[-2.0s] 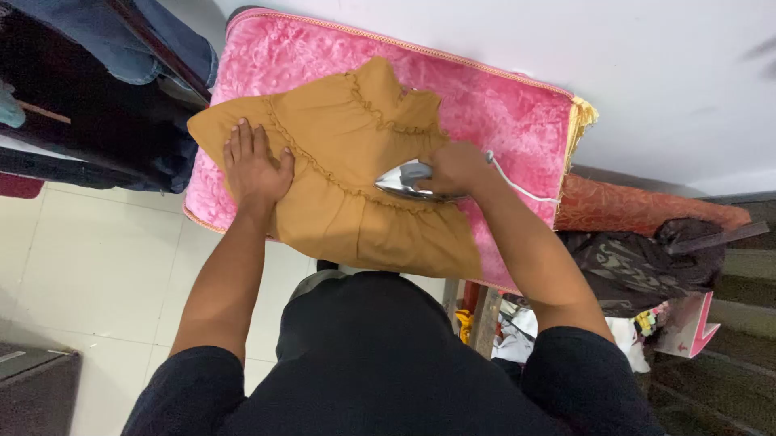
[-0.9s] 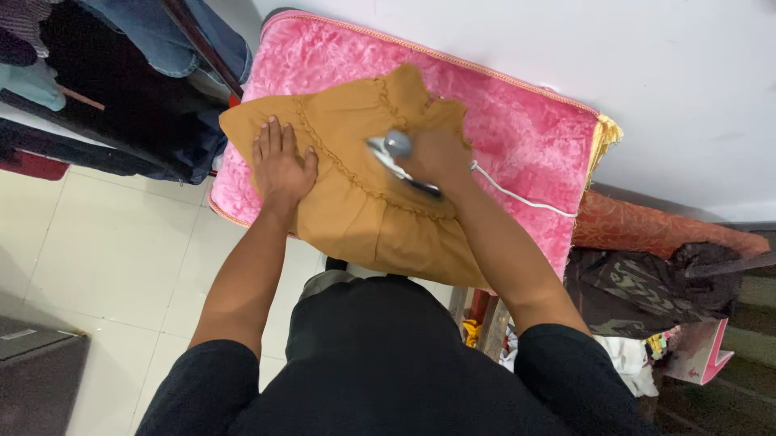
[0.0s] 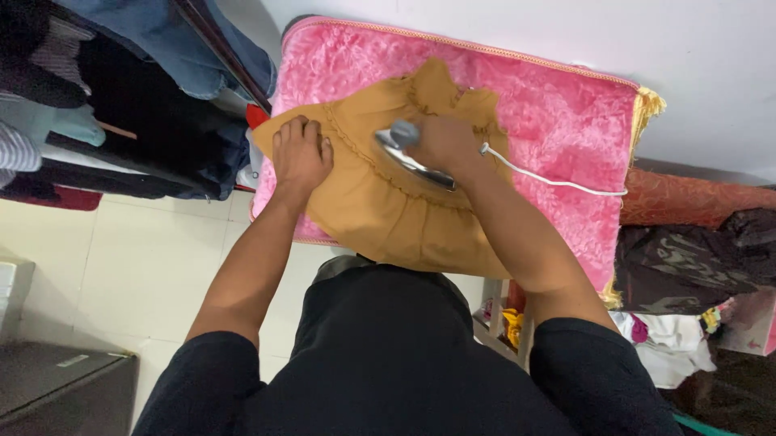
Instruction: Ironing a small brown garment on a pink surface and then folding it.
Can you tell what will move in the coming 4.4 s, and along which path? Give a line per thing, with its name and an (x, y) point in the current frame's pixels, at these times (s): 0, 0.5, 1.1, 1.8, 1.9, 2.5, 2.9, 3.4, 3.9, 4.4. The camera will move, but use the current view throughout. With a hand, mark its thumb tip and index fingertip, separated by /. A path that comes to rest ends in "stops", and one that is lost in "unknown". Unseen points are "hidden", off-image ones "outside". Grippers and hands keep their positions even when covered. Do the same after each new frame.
silver and grey clothes iron: (416, 155) (421, 143) (402, 136) (394, 127) (394, 124) (366, 130) (387, 154) (386, 155) (362, 131) (361, 133)
left hand: (328, 143)/(317, 125) (325, 138)/(312, 106) (320, 136)/(306, 106) (309, 133)/(288, 98) stops
right hand: (409, 154)/(418, 139) (411, 138)/(424, 121) (389, 131)/(407, 119) (385, 113)/(401, 106) (383, 102)/(402, 99) (350, 116)/(353, 97) (373, 148)/(395, 135) (371, 145)/(392, 138) (350, 123)/(350, 101) (353, 122)/(362, 111)

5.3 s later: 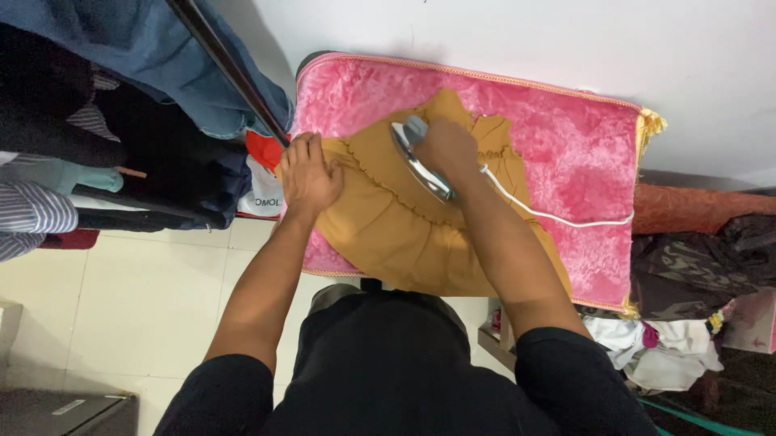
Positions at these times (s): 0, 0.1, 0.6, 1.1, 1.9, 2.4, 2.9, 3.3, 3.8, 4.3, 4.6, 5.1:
silver and grey clothes iron: (423, 159) (421, 151) (421, 143) (400, 166) (439, 185) (449, 196) (517, 201) (509, 190) (543, 181) (527, 137) (521, 136) (514, 119)
left hand: (335, 163)/(315, 133) (335, 163)/(315, 133) (334, 162)/(314, 133) (336, 163)/(315, 134) (338, 160)/(319, 134) (341, 160)/(322, 133) (342, 160)/(323, 133) (344, 159)/(324, 131) (346, 159)/(326, 132) (351, 159)/(331, 132) (364, 167)/(335, 141) (365, 166)/(335, 141)
right hand: (415, 144)/(431, 133) (413, 138)/(428, 129) (414, 130)/(432, 121) (392, 164)/(403, 150) (433, 186)/(447, 169) (444, 206)/(453, 187) (521, 208)/(525, 187) (507, 192)/(518, 175) (538, 181)/(553, 167) (523, 138)/(529, 118) (524, 138)/(529, 120) (522, 128)/(514, 105)

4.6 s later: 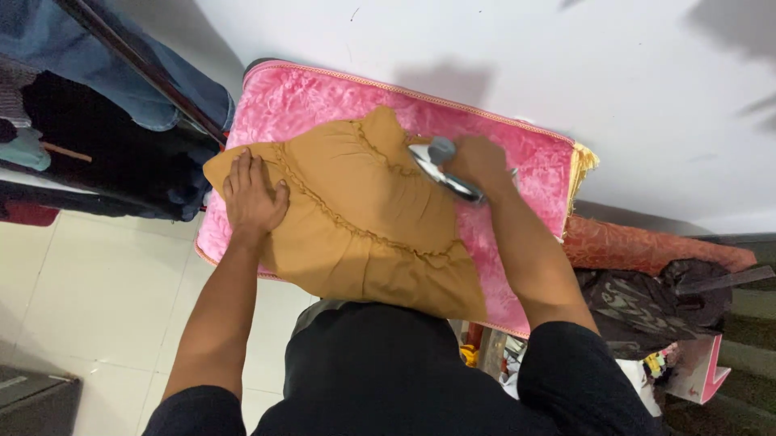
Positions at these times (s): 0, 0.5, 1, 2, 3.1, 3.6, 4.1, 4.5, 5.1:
silver and grey clothes iron: (444, 168) (437, 151) (425, 155) (396, 150) (395, 148) (383, 144) (403, 162) (389, 155) (450, 178)
right hand: (444, 171)/(454, 153) (443, 161)/(439, 137) (427, 161)/(429, 143) (390, 146)/(406, 131) (388, 138)/(407, 129) (359, 118)/(388, 123) (384, 155)/(407, 145) (370, 145)/(393, 138) (437, 174)/(459, 163)

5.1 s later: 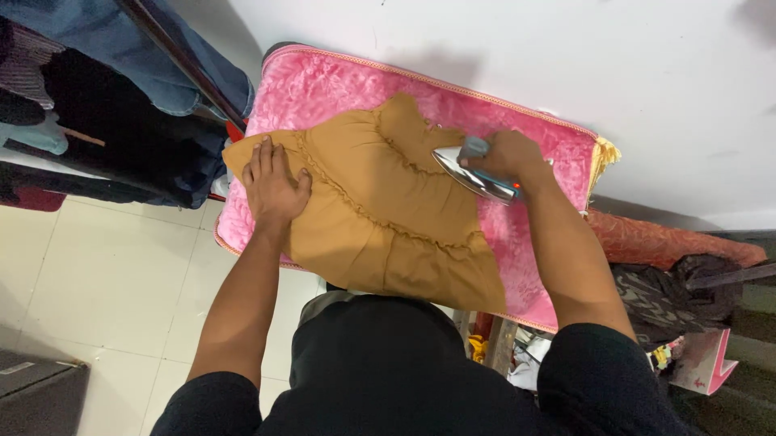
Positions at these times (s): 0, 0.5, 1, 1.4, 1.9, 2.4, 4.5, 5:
silver and grey clothes iron: (477, 171) (479, 161) (516, 160) (600, 129) (586, 157) (602, 159) stops
small brown ruffled dress: (378, 200) (378, 200) (378, 200) (378, 200) (378, 200) (378, 200) (529, 143) (511, 227)
left hand: (304, 173)/(278, 145) (306, 173)/(278, 145) (303, 172)/(275, 144) (301, 167)/(275, 140) (299, 164)/(271, 137) (387, 114)/(385, 79) unknown
right hand: (463, 166)/(485, 155) (464, 150)/(484, 147) (511, 135)/(529, 146) (619, 130)/(611, 134) (589, 169)/(591, 165) (544, 230)/(542, 228) outside unknown

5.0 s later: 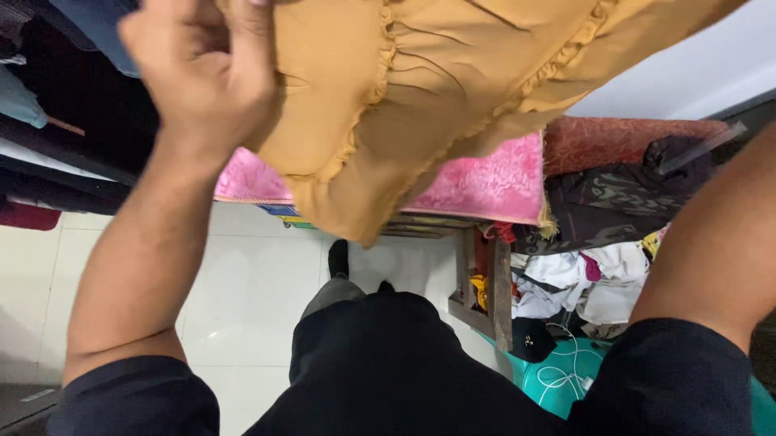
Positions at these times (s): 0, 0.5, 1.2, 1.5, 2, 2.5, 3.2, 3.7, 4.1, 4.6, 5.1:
small brown ruffled dress: (436, 79) (392, 74) (381, 85) (381, 92) (381, 110) (389, 123) (384, 98) (373, 91) (374, 79) (380, 72) (380, 70)
left hand: outside/(237, 29) (266, 21)/(259, 22) (269, 36)/(254, 33) (285, 124)/(283, 112) (304, 157)/(311, 123) (303, 137)/(310, 120) (301, 153)/(303, 143) (300, 153)/(289, 143) (293, 147)/(286, 138) (281, 145)/(284, 134) (279, 138)/(279, 129)

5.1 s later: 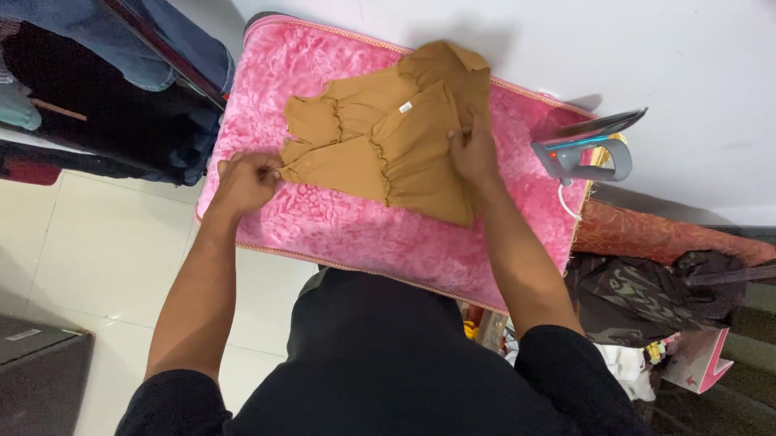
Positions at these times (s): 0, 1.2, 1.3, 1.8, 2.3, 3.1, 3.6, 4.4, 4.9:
small brown ruffled dress: (394, 136) (395, 141) (396, 142) (396, 143) (392, 145) (394, 140) (394, 147) (384, 150) (387, 148)
left hand: (276, 176)/(279, 166) (278, 184)/(270, 168) (274, 189)/(269, 174) (267, 187)/(269, 175) (264, 185)/(266, 177) (297, 169)/(274, 177) (294, 186)/(274, 185) (353, 188)/(353, 149) (366, 192)/(371, 151)
right hand: (450, 132)/(472, 102) (463, 197)/(479, 186) (466, 205)/(481, 198) (471, 208)/(480, 223) (468, 220)/(476, 230) (454, 223)/(464, 228) (451, 236)/(461, 238) (361, 166)/(375, 132) (442, 114)/(480, 85)

